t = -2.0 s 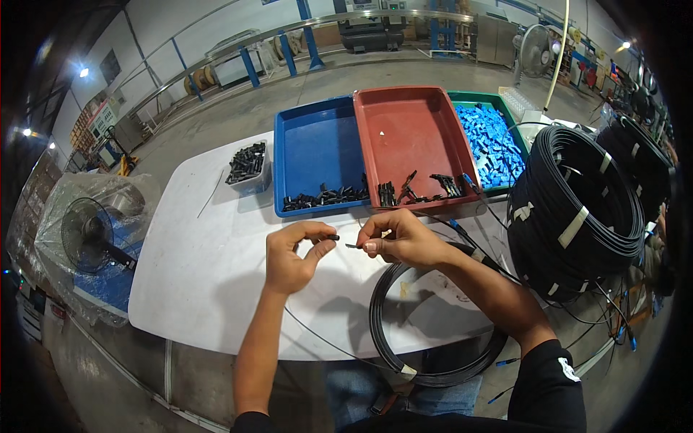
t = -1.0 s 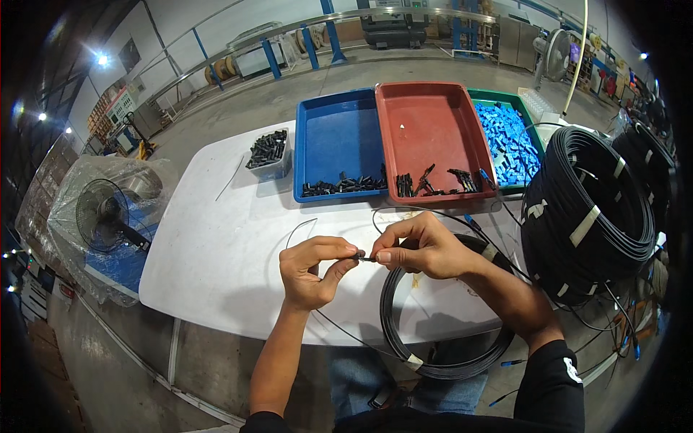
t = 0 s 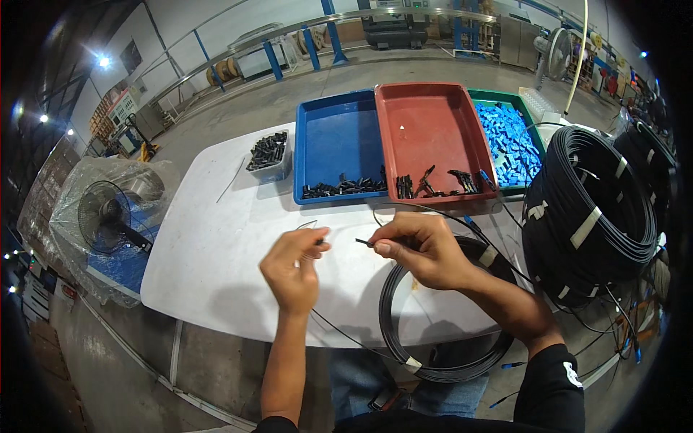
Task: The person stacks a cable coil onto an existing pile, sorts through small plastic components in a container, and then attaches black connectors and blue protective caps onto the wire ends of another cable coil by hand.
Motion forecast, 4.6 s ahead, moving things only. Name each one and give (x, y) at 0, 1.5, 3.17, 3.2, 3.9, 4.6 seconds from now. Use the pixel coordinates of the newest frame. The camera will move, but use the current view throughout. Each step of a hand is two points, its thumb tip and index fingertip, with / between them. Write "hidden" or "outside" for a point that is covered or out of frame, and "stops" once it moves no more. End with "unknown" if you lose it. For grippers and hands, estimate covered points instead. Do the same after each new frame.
short black connector cap: (321, 241) (366, 257) hidden hidden hidden hidden
long black connector body: hidden hidden hidden hidden (326, 212) (331, 272)
left hand: (311, 244)/(322, 229) (357, 256)/(338, 235) (406, 184)/(410, 170) (407, 184)/(411, 170) (317, 209)/(298, 185) (336, 275)/(317, 265)
right hand: (378, 249)/(375, 243) (368, 267)/(367, 251) (363, 300)/(353, 290) (364, 301)/(353, 291) (363, 264)/(364, 256) (359, 276)/(355, 268)

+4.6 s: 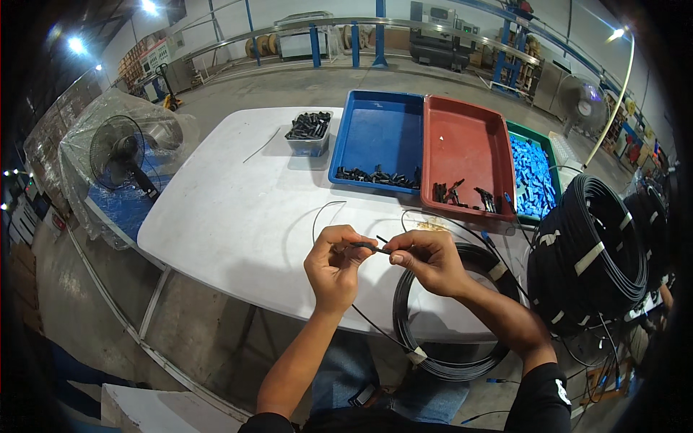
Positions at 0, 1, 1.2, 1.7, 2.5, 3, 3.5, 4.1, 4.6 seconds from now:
long black connector body: (368, 247) (391, 257) (394, 260) (393, 272) (394, 267) (356, 265) (363, 275) (368, 279) (369, 284)
left hand: (373, 250)/(355, 238) (363, 273)/(377, 267) (371, 280)/(385, 272) (382, 288)/(388, 270) (401, 281)/(371, 236) (360, 265)/(342, 255) (373, 275)/(360, 267) (371, 280)/(366, 272) (374, 287)/(365, 276)
right hand: (391, 257)/(387, 250) (403, 245)/(396, 247) (401, 245)/(395, 250) (396, 251)/(391, 253) (402, 253)/(392, 244) (399, 272)/(395, 271) (398, 277)/(391, 272) (406, 282)/(398, 275) (407, 286)/(400, 279)

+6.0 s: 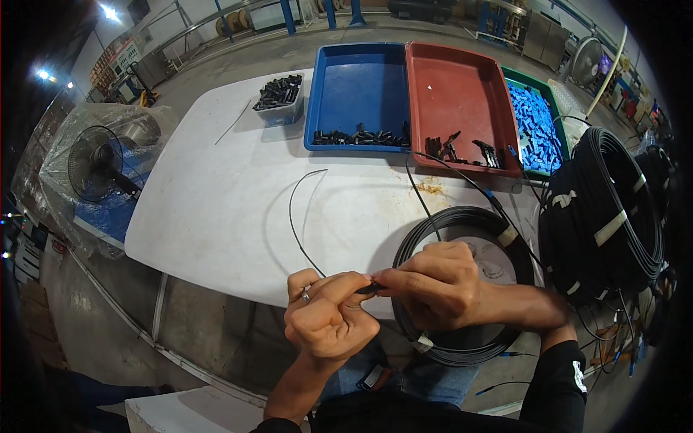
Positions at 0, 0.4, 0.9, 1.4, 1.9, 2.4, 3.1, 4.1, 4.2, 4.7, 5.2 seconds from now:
black cable coil with loose ends: (462, 286) (463, 286) (462, 288) (464, 286) (460, 288) (460, 287) (460, 285) (462, 287) (462, 287) (454, 293) (443, 295)
short black connector cap: hidden hidden hidden (393, 262) (384, 266) (382, 266) (374, 238) (378, 228) (379, 229) hidden hidden
long black connector body: (366, 289) (369, 280) (355, 278) (365, 274) (355, 276) (362, 275) (362, 243) (362, 233) (363, 233) (374, 238) (373, 236)
left hand: (345, 281)/(337, 302) (371, 277)/(355, 272) (367, 283)/(317, 285) (376, 280)/(335, 286) (373, 278)/(328, 278) (376, 279)/(342, 280) (358, 252)/(344, 256) (354, 236)/(351, 253) (356, 232)/(352, 256) (357, 247)/(362, 249) (354, 230)/(361, 237)
right hand: (393, 294)/(383, 275) (407, 292)/(388, 264) (408, 277)/(377, 263) (396, 267)/(405, 259) (401, 267)/(397, 262) (409, 269)/(399, 264) (395, 244)/(381, 226) (380, 245)/(375, 227) (387, 231)/(381, 216) (397, 237)/(391, 228) (388, 232)/(403, 258)

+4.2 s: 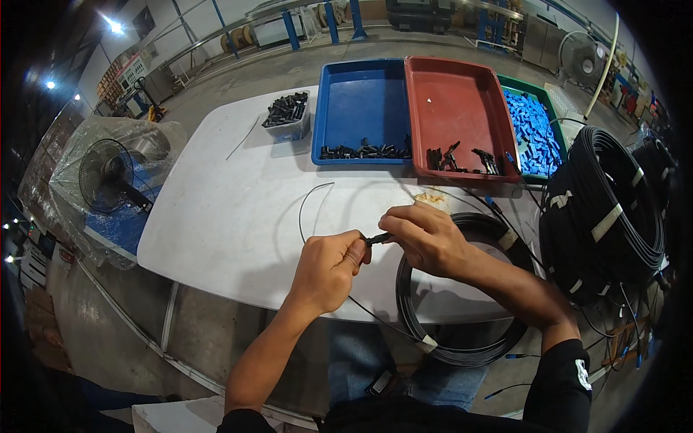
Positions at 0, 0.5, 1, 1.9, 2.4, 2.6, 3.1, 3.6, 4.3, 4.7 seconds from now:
black cable coil with loose ends: (463, 289) (456, 294) (445, 296) (451, 293) (453, 293) (453, 291) (456, 290) stops
short black connector cap: (384, 237) hidden hidden (389, 241) (384, 245) (388, 244) (398, 240) hidden hidden (389, 237)
long black connector body: (369, 241) (380, 245) (379, 244) (379, 242) (376, 247) (379, 245) (386, 243) (380, 244) (390, 241) (377, 238)
left hand: (363, 240)/(360, 263) (364, 255)/(369, 256) (361, 238)/(368, 244) (362, 254)/(363, 256) (363, 253)/(362, 268) (366, 255)/(368, 264) (362, 245)/(367, 254) (363, 254)/(368, 255) (373, 247)/(378, 253) (360, 242)/(368, 246)
right hand: (392, 239)/(386, 225) (401, 244)/(395, 236) (392, 238)/(407, 263) (386, 249)/(392, 235) (397, 253)/(396, 242) (399, 252)/(396, 240) (400, 254)/(405, 253) (393, 253)/(396, 244) (394, 238)/(402, 247) (400, 241)/(394, 231)

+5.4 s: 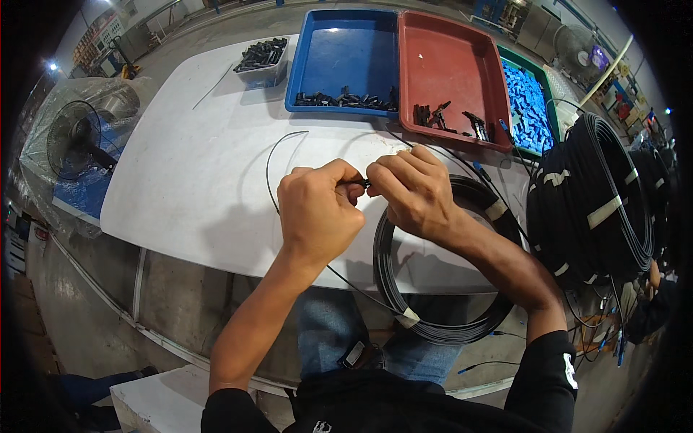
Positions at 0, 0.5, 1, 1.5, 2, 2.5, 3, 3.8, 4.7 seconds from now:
long black connector body: (362, 183) (357, 190) (351, 189) (344, 200) (354, 199) (356, 189) (345, 189) (348, 204) (330, 199)
left hand: (337, 189)/(352, 182) (343, 198)/(346, 192) (337, 190)/(343, 189) (328, 197)/(335, 206) (327, 204)/(348, 196) (326, 187)/(346, 180) (331, 191)/(341, 195) (328, 206)/(342, 202) (317, 205)/(333, 194)
right hand: (378, 186)/(379, 184) (373, 199)/(373, 196) (369, 194)/(369, 183) (366, 211)/(369, 198) (373, 210)/(376, 203) (377, 201)/(379, 201) (372, 199)/(374, 185) (379, 214)/(376, 205) (361, 210)/(355, 195)

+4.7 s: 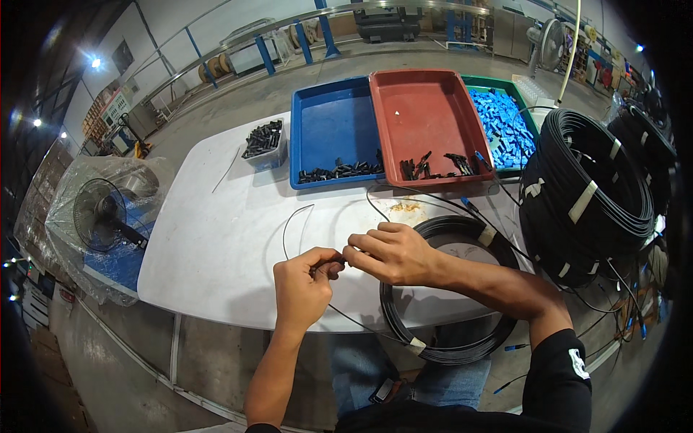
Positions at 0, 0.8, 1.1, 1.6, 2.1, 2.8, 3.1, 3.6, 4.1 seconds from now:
long black connector body: (337, 260) (318, 282) (321, 274) (327, 277) (337, 262) (325, 279) (335, 277) (340, 265) (350, 268)
left hand: (327, 266)/(338, 256) (306, 283)/(318, 279) (316, 277)/(324, 273) (325, 280)/(334, 284) (324, 267)/(334, 263) (343, 284)/(329, 246) (344, 286)/(334, 290) (343, 278)/(336, 283) (347, 282)/(340, 277)
right hand: (362, 264)/(354, 254) (339, 286)/(338, 274) (342, 278)/(340, 264) (344, 280)/(343, 269) (351, 273)/(350, 257) (359, 272)/(356, 260) (359, 277)/(354, 267) (360, 270)/(360, 259) (364, 277)/(364, 264)

